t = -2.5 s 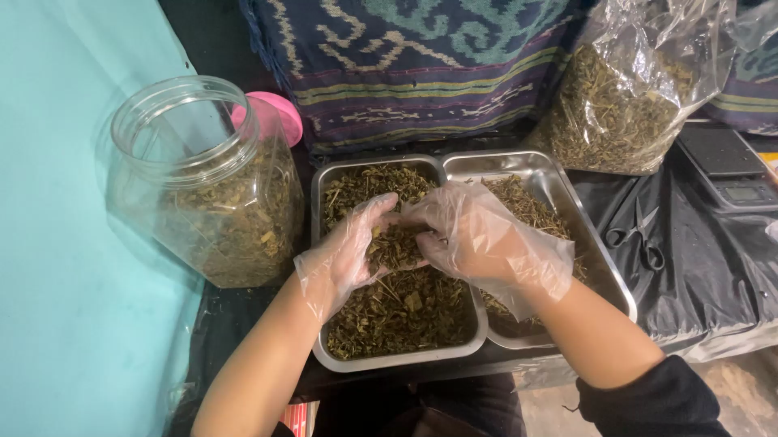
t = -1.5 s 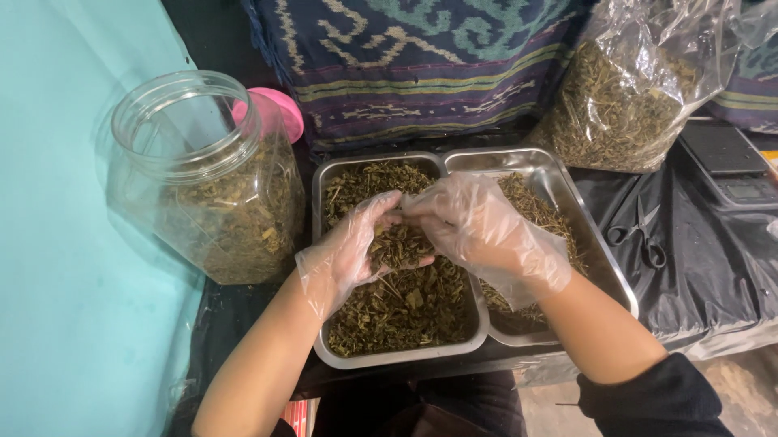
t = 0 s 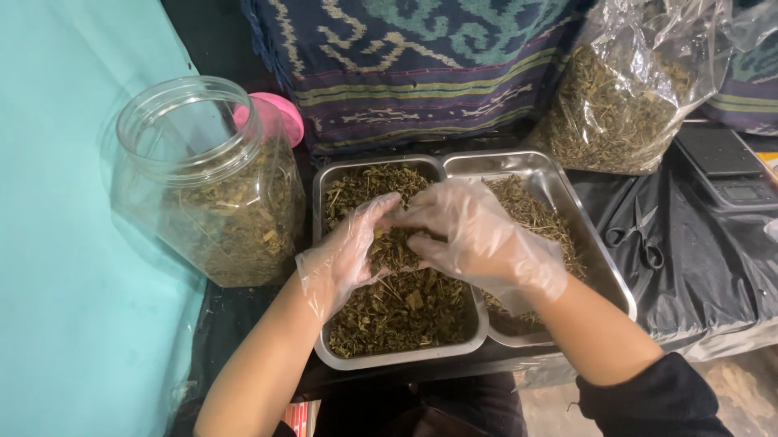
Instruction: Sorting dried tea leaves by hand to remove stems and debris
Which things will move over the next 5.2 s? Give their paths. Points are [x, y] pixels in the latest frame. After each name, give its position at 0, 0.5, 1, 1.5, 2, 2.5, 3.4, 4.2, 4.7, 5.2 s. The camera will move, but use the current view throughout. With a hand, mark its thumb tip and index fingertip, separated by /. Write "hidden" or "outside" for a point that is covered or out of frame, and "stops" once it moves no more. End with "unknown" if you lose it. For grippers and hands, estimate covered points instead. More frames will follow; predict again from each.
handful of dried tea leaves: [391, 249] [389, 249] [399, 244] [388, 239] [395, 243] [383, 250] [384, 254] [393, 250] [396, 249] [401, 234]
left hand: [391, 194]/[402, 208] [388, 190]/[405, 217] [397, 189]/[428, 218] [365, 191]/[386, 211] [368, 196]/[394, 211] [377, 191]/[414, 214] [372, 185]/[413, 211] [367, 189]/[409, 216] [379, 185]/[406, 207] [385, 184]/[428, 205]
right hand: [409, 236]/[407, 234] [408, 234]/[404, 235] [427, 215]/[421, 215] [421, 235]/[404, 228] [409, 232]/[406, 238] [408, 224]/[408, 226] [383, 238]/[377, 244] [411, 229]/[404, 230] [411, 223]/[399, 220] [458, 206]/[429, 215]

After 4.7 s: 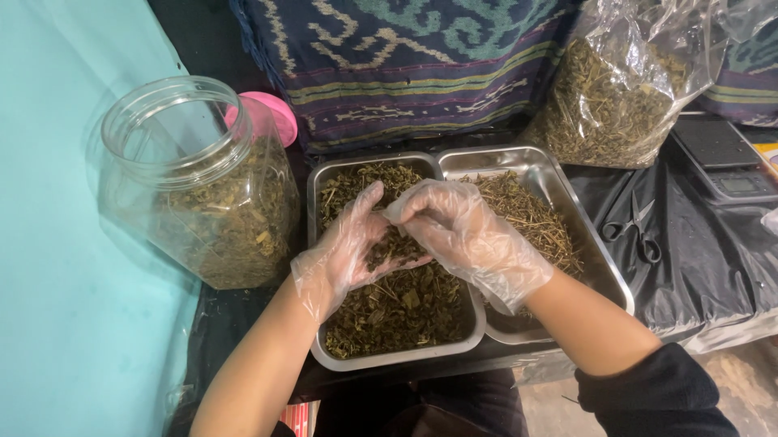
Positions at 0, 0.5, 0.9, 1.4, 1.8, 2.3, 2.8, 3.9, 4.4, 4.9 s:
handful of dried tea leaves: [391, 248] [397, 232] [390, 238] [387, 243] [393, 239] [392, 238] [386, 244] [397, 238] [395, 240] [391, 243]
left hand: [373, 183]/[402, 205] [380, 182]/[424, 203] [380, 185]/[422, 208] [361, 189]/[393, 211] [365, 187]/[398, 211] [376, 188]/[413, 214] [373, 187]/[398, 213] [380, 186]/[418, 213] [370, 188]/[399, 211] [371, 186]/[393, 211]
right hand: [406, 221]/[394, 219] [453, 203]/[423, 213] [433, 226]/[420, 233] [425, 229]/[416, 241] [437, 216]/[428, 232] [430, 223]/[419, 221] [426, 241]/[426, 241] [444, 211]/[434, 227] [428, 211]/[416, 219] [426, 219]/[407, 221]

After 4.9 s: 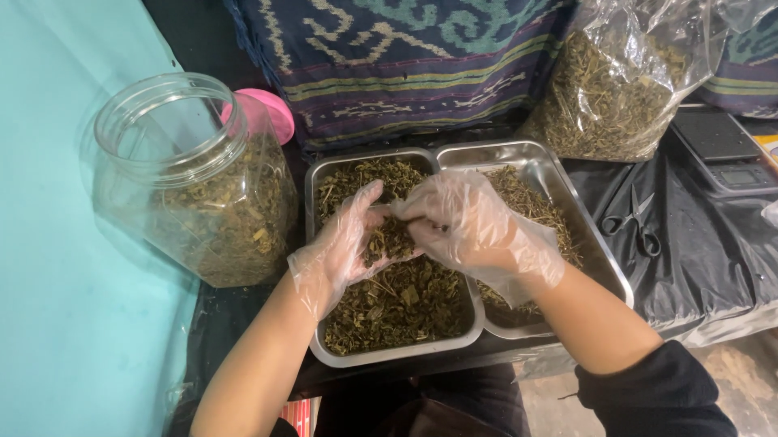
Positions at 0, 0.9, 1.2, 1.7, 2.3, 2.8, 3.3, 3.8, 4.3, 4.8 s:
left hand: [368, 184]/[391, 209] [368, 181]/[406, 208] [372, 183]/[421, 203] [367, 187]/[401, 206] [370, 188]/[380, 198] [368, 186]/[395, 211] [376, 179]/[396, 203] [394, 185]/[416, 206] [356, 191]/[385, 210] [383, 187]/[421, 205]
right hand: [422, 215]/[403, 218] [417, 212]/[409, 224] [440, 193]/[451, 218] [419, 230]/[405, 233] [420, 226]/[418, 237] [405, 237]/[399, 237] [419, 227]/[417, 239] [426, 207]/[416, 214] [409, 233]/[403, 246] [450, 194]/[435, 209]

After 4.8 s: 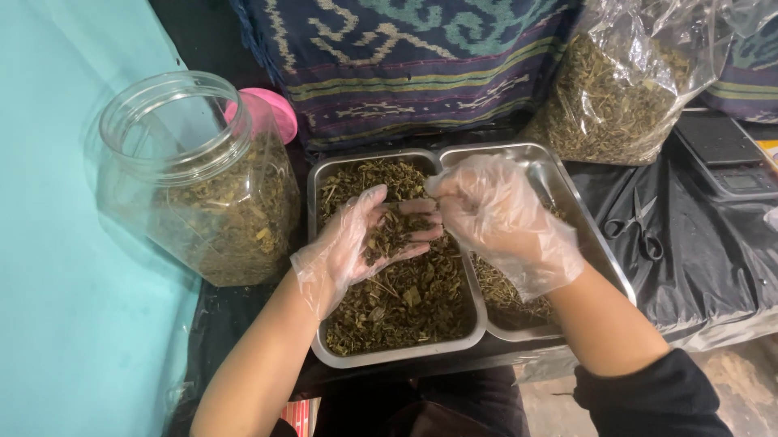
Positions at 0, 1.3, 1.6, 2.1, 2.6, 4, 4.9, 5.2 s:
handful of dried tea leaves: [393, 233] [391, 233] [393, 234] [384, 239] [395, 234] [394, 221] [419, 203] [406, 222]
left hand: [388, 186]/[424, 204] [391, 180]/[409, 202] [400, 174]/[410, 200] [379, 181]/[384, 205] [395, 183]/[419, 207] [351, 189]/[405, 159] [368, 178]/[410, 196] [388, 179]/[426, 192]
right hand: [455, 193]/[440, 208] [446, 221]/[423, 233] [437, 212]/[425, 224] [403, 252]/[408, 253] [432, 203]/[421, 205] [375, 252]/[367, 231] [422, 221]/[397, 199] [426, 233]/[369, 198]

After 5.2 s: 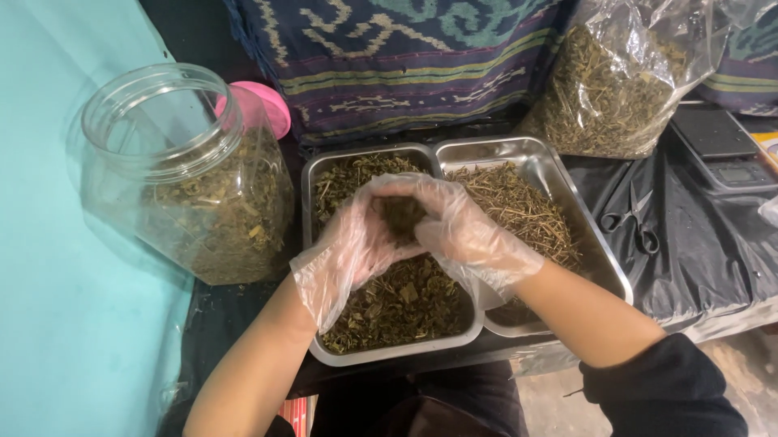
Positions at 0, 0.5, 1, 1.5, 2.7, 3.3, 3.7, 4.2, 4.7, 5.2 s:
handful of dried tea leaves: [400, 217] [397, 226] [398, 233] [397, 231] [396, 227] [394, 226] [391, 227] [391, 226] [397, 222] [391, 229]
left hand: [382, 174]/[421, 187] [375, 179]/[414, 200] [376, 175]/[420, 203] [377, 178]/[418, 207] [370, 180]/[416, 205] [376, 178]/[414, 205] [373, 177]/[412, 200] [366, 181]/[397, 206] [376, 177]/[422, 203] [375, 180]/[411, 204]
right hand: [421, 229]/[362, 193] [430, 199]/[410, 184] [417, 212]/[408, 195] [422, 219]/[408, 201] [431, 199]/[413, 200] [428, 217]/[420, 209] [413, 231]/[409, 223] [421, 231]/[416, 228] [469, 194]/[447, 203] [412, 229]/[408, 229]

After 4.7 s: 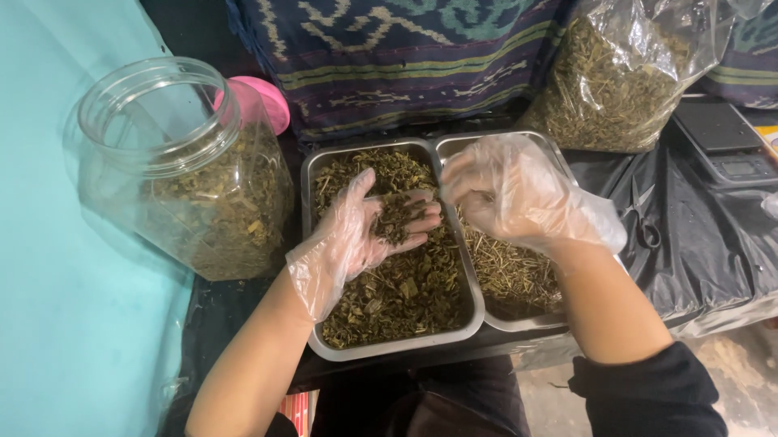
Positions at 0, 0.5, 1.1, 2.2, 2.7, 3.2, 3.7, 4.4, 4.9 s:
left hand: [376, 171]/[423, 198] [375, 175]/[411, 199] [378, 180]/[402, 204] [377, 183]/[403, 209] [390, 184]/[422, 202] [383, 181]/[418, 201] [386, 177]/[417, 201] [380, 176]/[416, 201] [390, 177]/[429, 203]
right hand: [469, 188]/[448, 197] [412, 224]/[408, 225] [425, 200]/[423, 204] [418, 217]/[410, 202] [427, 207]/[411, 209] [420, 218]/[410, 212] [409, 218]/[408, 212] [421, 200]/[410, 216] [466, 192]/[443, 205]

